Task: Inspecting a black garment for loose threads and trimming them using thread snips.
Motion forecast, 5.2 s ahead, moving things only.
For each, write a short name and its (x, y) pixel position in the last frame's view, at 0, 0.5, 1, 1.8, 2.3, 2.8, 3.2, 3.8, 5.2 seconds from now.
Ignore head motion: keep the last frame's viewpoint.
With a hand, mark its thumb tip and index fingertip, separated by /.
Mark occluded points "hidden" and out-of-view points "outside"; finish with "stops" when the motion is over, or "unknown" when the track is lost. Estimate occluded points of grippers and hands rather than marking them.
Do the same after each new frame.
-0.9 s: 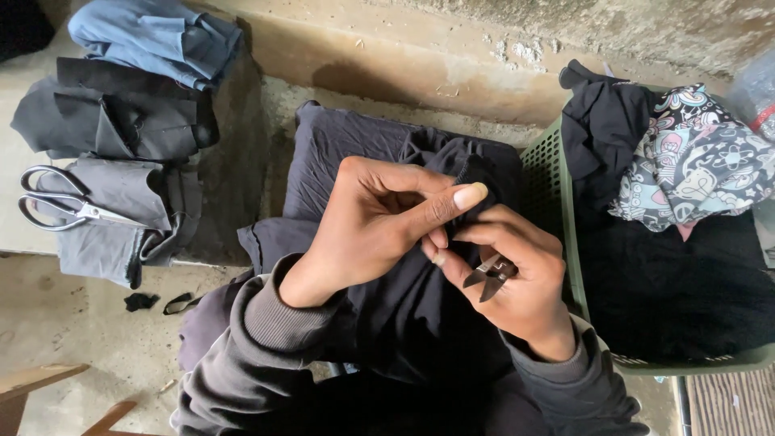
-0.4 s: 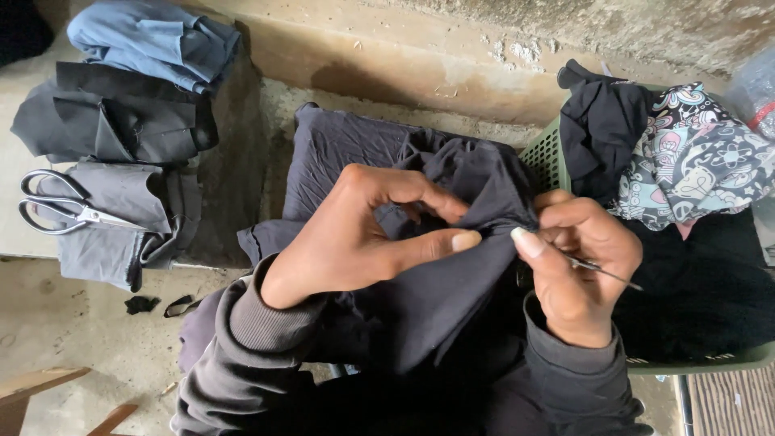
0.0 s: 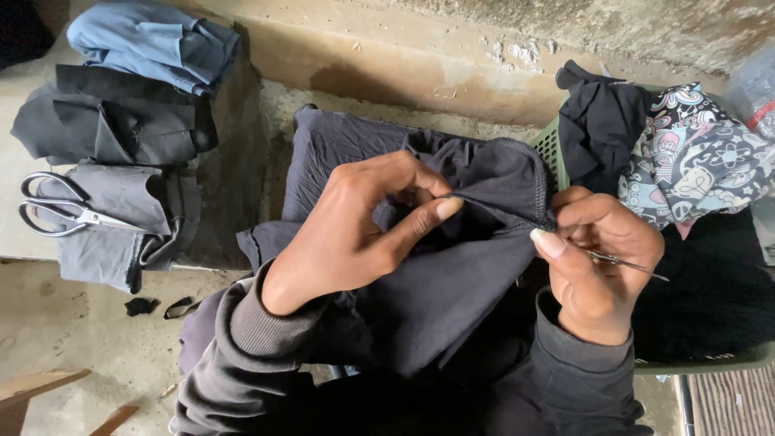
black garment: (442, 266) (433, 266) (432, 276) (448, 259) (438, 265) (433, 283) (432, 280) (435, 289) (435, 290)
small metal thread snips: (609, 258) (555, 261) (535, 252) (694, 254) (629, 215) (546, 264) (554, 262) (546, 249) (565, 259)
left hand: (455, 207)/(447, 203) (452, 190)/(444, 189) (466, 224)/(463, 207) (435, 236)/(425, 218) (452, 223)/(433, 239) (476, 237)/(456, 246) (479, 229)/(462, 236) (485, 262)/(497, 176) (489, 246)/(490, 166)
right hand: (542, 237)/(559, 233) (501, 254)/(520, 257) (468, 239)/(498, 212) (626, 216)/(629, 198) (599, 210)/(585, 196) (475, 254)/(498, 256) (489, 242)/(506, 248) (479, 234)/(483, 246) (504, 237)/(489, 220)

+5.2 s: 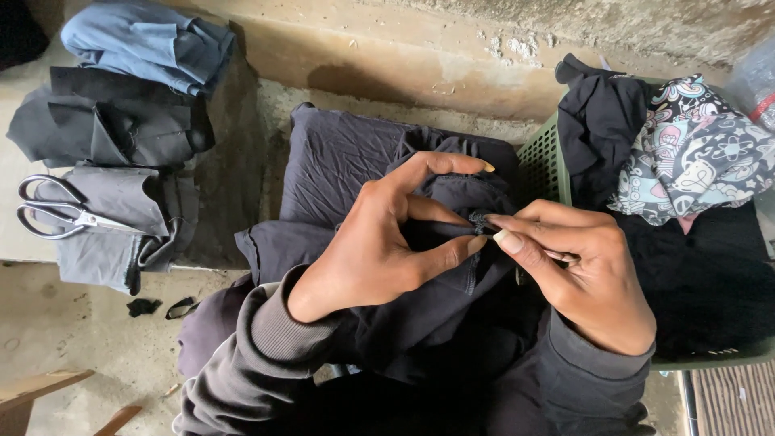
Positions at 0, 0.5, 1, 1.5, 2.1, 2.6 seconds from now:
small metal thread snips: (562, 258) (557, 255) (557, 253) (555, 252) (554, 250) (529, 227)

